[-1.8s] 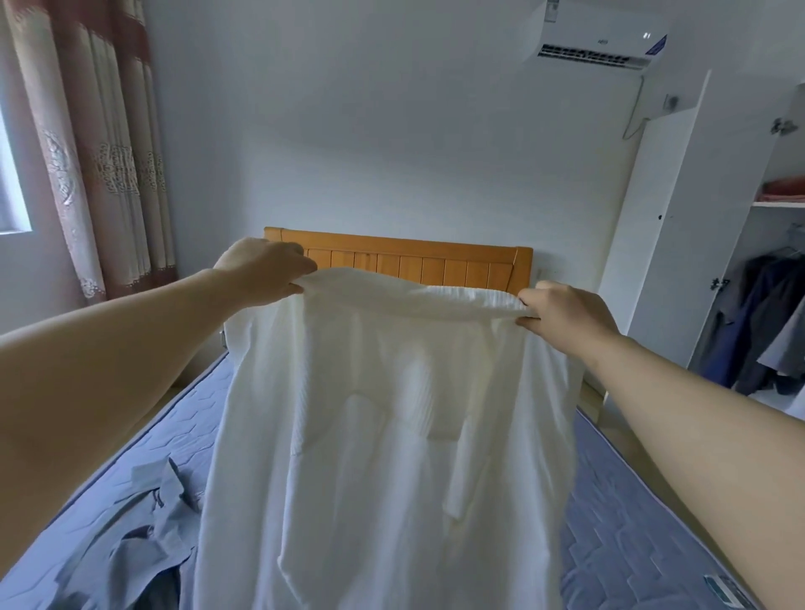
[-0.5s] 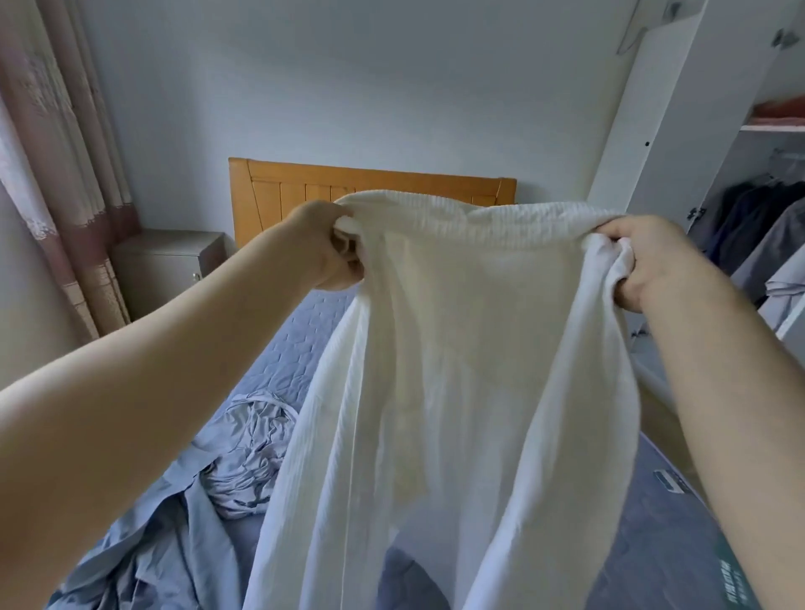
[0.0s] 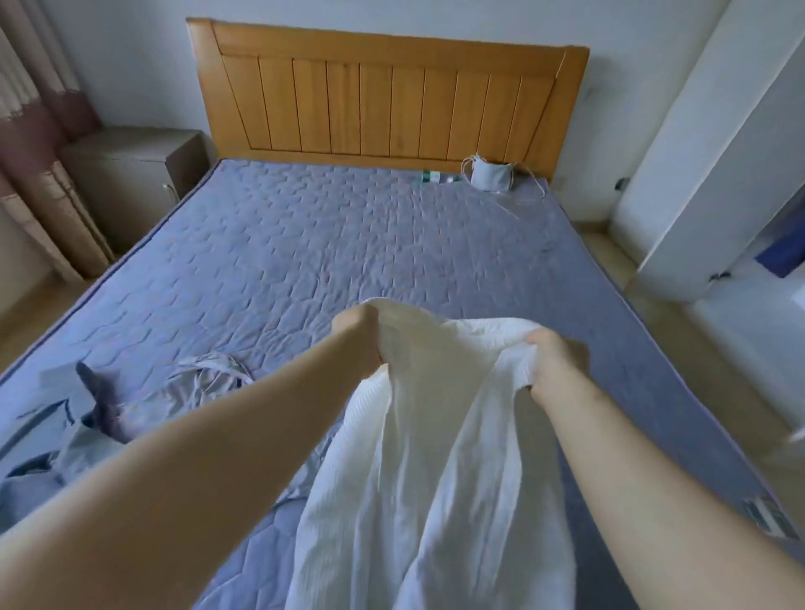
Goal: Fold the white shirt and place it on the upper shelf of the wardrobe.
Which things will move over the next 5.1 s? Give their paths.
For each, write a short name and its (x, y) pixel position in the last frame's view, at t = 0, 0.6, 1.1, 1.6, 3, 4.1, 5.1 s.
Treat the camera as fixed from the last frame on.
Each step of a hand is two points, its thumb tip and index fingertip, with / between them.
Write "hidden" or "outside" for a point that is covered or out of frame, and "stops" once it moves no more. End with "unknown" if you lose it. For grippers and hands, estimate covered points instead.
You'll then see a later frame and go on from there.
white shirt: (440, 497) (425, 460) (416, 510) (401, 512) (406, 505) (408, 536) (382, 557)
left hand: (375, 321)/(380, 317) (404, 330)/(398, 332) (322, 519)/(303, 494) (277, 514)/(275, 512) (223, 458)/(217, 414) outside outside
right hand: (520, 341)/(533, 342) (438, 339)/(447, 337) (360, 498)/(375, 484) (375, 544)/(375, 553) (383, 552)/(381, 546) outside outside

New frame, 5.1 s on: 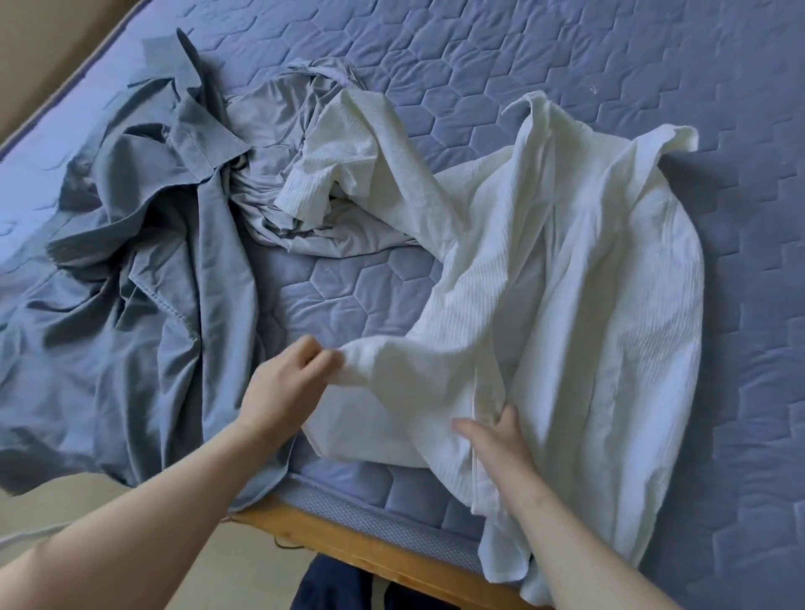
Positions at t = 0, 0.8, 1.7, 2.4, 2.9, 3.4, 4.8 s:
white shirt: (528, 321) (538, 319) (544, 328) (541, 329) (553, 328) (550, 330) (563, 304)
left hand: (327, 363)/(332, 353) (404, 352)/(398, 364) (389, 365)/(401, 372) (395, 410)/(388, 410) (372, 412)/(371, 421) (445, 267)/(446, 286) (537, 186)/(524, 169)
right hand: (454, 419)/(474, 408) (514, 412)/(522, 418) (593, 509)/(573, 512) (538, 451)/(535, 454) (571, 493)/(564, 494) (558, 337)/(570, 326) (602, 203)/(611, 203)

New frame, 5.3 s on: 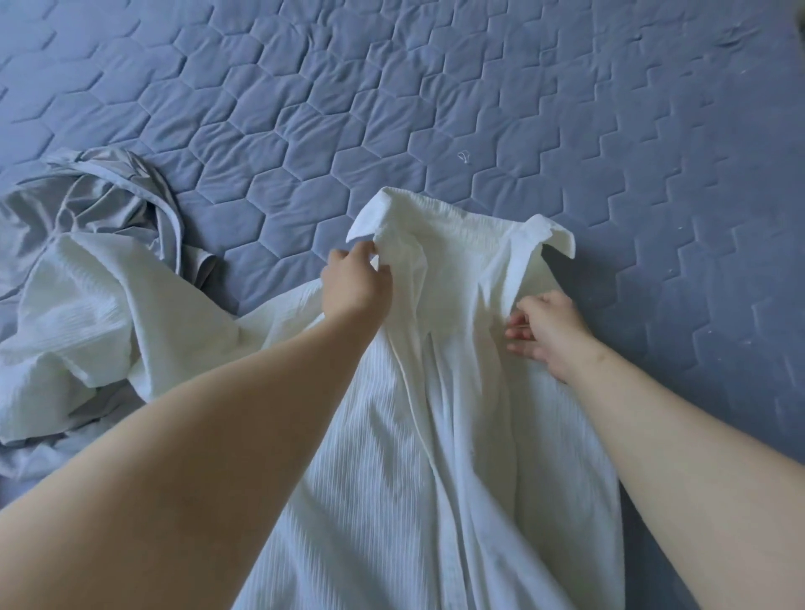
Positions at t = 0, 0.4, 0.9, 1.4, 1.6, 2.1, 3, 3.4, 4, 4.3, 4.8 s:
white shirt: (453, 478) (450, 483) (437, 486) (439, 494) (463, 487) (474, 495) (484, 554) (490, 556) (474, 562) (453, 536) outside
left hand: (379, 260)/(374, 248) (445, 316)/(447, 278) (408, 296)/(431, 320) (439, 344)/(436, 332) (459, 357)/(472, 342) (506, 399)/(482, 393) (486, 534)/(465, 552) outside outside outside outside
right hand: (516, 307)/(518, 307) (487, 335)/(495, 340) (404, 379)/(392, 364) (599, 416)/(609, 417) (708, 349)/(697, 353) (632, 423)/(646, 430) outside outside outside outside outside

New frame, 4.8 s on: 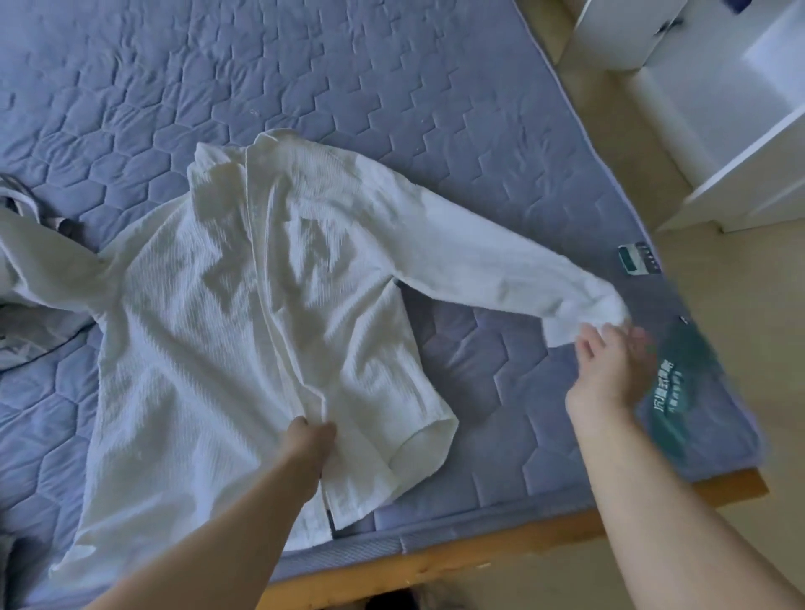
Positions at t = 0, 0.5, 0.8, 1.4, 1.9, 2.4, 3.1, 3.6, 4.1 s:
white shirt: (283, 333) (282, 336) (281, 332) (289, 340) (274, 348) (253, 347) (249, 347) (245, 349) (231, 306)
left hand: (329, 427)/(327, 424) (319, 450)/(323, 444) (297, 445)/(302, 455) (285, 471)/(292, 482) (112, 541)/(105, 516) (92, 558)/(88, 540) (34, 599)/(24, 585) (31, 511)/(51, 494) outside
right hand: (593, 331)/(605, 319) (442, 439)/(437, 384) (483, 415)/(469, 403) (445, 455)/(428, 433) (318, 486)/(309, 469) (181, 561)/(181, 517) (225, 544)/(208, 531) (206, 501)/(203, 503) (188, 335)/(180, 335)

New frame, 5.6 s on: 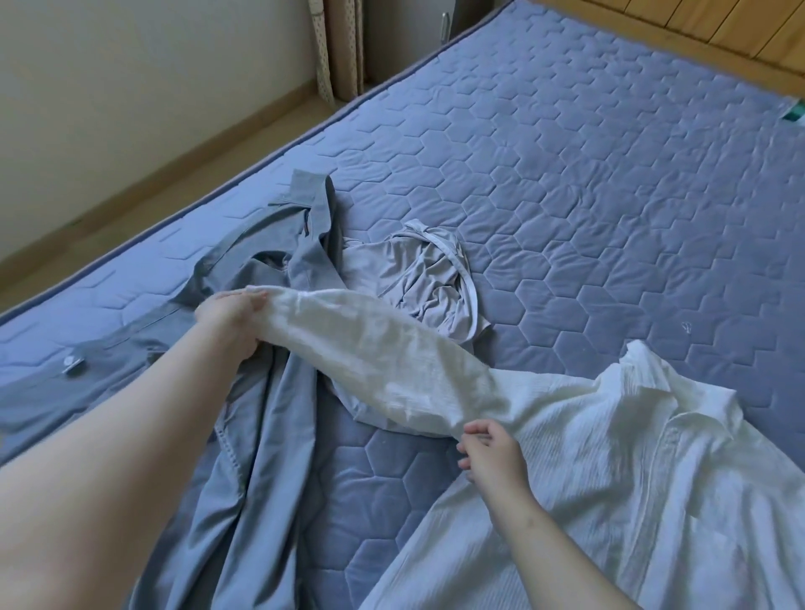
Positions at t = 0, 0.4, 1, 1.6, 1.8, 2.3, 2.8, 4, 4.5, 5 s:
white shirt: (635, 541) (648, 586) outside outside outside (617, 604) outside outside outside outside
left hand: (271, 289)/(269, 294) (335, 288)/(331, 288) outside outside outside outside/(634, 607) outside (767, 606)/(735, 606) (562, 585)/(556, 560) (551, 474)/(548, 438)
right hand: (466, 436)/(458, 430) (494, 464)/(484, 457) outside outside outside outside outside outside outside outside

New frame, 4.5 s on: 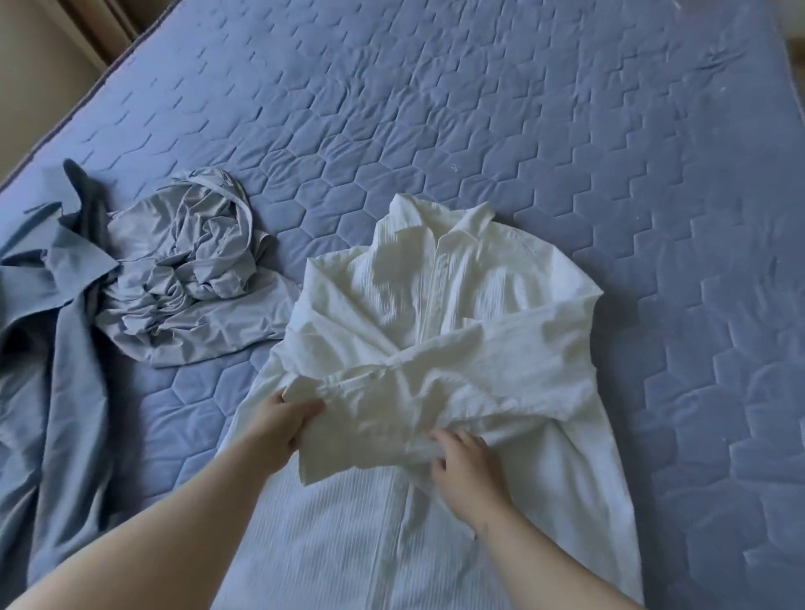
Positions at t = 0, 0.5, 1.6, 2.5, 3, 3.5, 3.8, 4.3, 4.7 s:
white shirt: (415, 421) (416, 409) (407, 379) (406, 398) (407, 404) (412, 419) (412, 418) (406, 437) (410, 435)
left hand: (324, 408)/(321, 393) (311, 330)/(310, 303) (281, 328)/(279, 328) (377, 363)/(373, 341) (353, 390)/(379, 347) (438, 409)/(445, 353) (449, 407)/(454, 354) (416, 478)/(430, 431) (492, 449)/(466, 398)
right hand: (436, 450)/(424, 420) (501, 403)/(527, 424) (347, 269)/(346, 270) (442, 327)/(446, 323) (480, 422)/(491, 399) (550, 445)/(570, 423) (565, 436)/(583, 418) (511, 500)/(520, 461) (583, 491)/(612, 470)

